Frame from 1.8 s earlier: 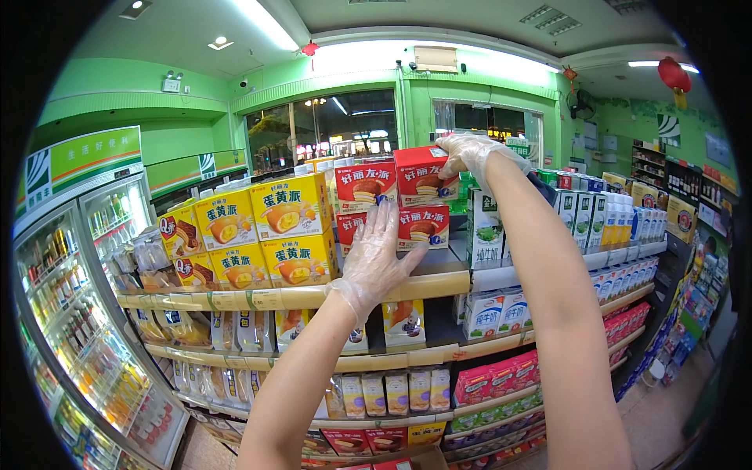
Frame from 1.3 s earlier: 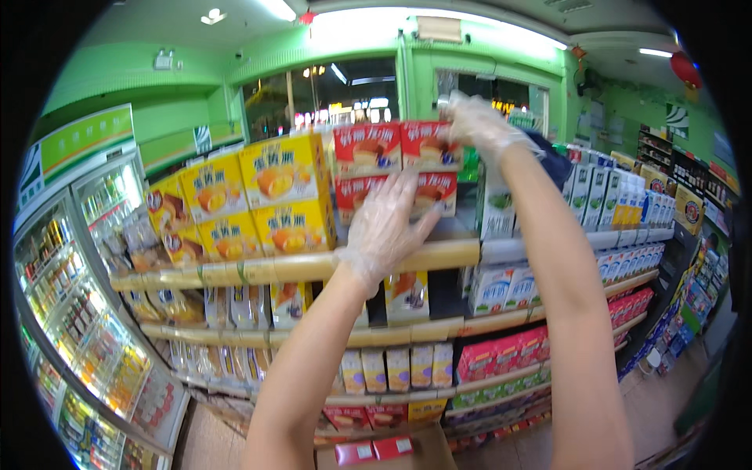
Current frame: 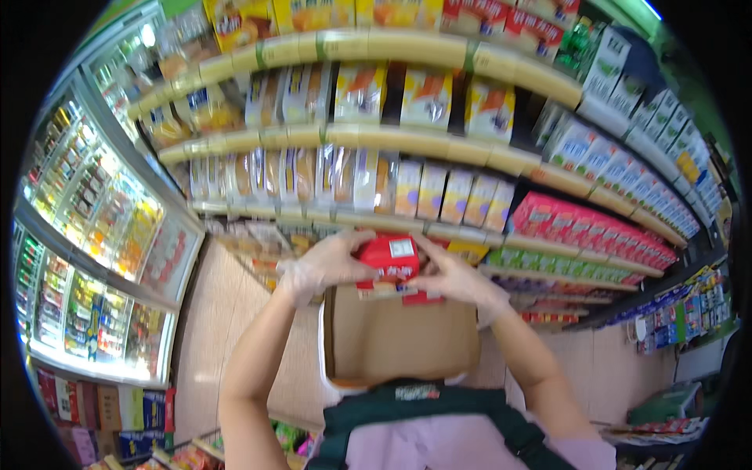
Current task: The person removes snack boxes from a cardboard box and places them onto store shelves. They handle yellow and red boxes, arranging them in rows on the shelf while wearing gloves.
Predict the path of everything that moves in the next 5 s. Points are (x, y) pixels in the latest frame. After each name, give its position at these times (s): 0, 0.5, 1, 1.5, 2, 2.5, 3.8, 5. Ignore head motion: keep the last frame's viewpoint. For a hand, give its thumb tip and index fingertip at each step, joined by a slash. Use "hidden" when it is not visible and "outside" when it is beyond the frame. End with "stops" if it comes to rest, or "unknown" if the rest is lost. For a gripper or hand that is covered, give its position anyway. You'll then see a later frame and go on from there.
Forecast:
red Choco Pie box: (388, 261) (554, 4) (489, 19) (492, 13) stops
red Choco Pie box: (422, 296) (422, 296) (422, 296) (422, 296) (420, 291) (421, 297) (553, 32) (550, 51)
left hand: (375, 277)/(375, 242) (504, 15)/outside outside (461, 2)/outside (381, 311)/(377, 289) (408, 314)/(398, 273) (519, 40)/outside (497, 50)/(518, 5)
right hand: (418, 285)/(417, 236) (562, 52)/(580, 1) (512, 16)/(513, 7) (525, 25)/(533, 9) (440, 311)/(436, 275) (431, 310)/(434, 288) (567, 41)/(556, 1) outside

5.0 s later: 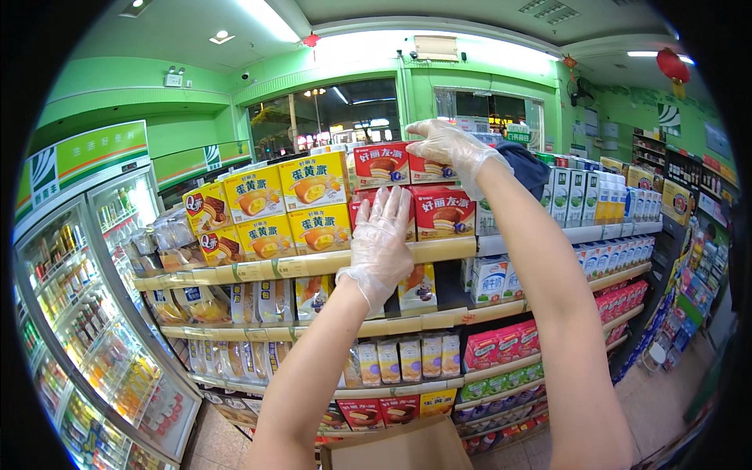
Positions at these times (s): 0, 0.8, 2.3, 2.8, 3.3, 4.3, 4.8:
red Choco Pie box: (432, 166) (432, 166) (432, 166) (433, 164) (440, 163) (430, 167) (442, 154)
left hand: (399, 241)/(404, 193) (404, 243)/(407, 197) (414, 285)/(407, 228) (442, 267)/(441, 206) (439, 269)/(439, 212) (436, 284)/(438, 222) (357, 463)/(330, 440)
right hand: (407, 150)/(410, 131) (372, 169)/(377, 149) (387, 125)/(394, 115) (431, 168)/(418, 146) (433, 170)/(421, 144) (427, 163)/(421, 131) (461, 414)/(457, 403)

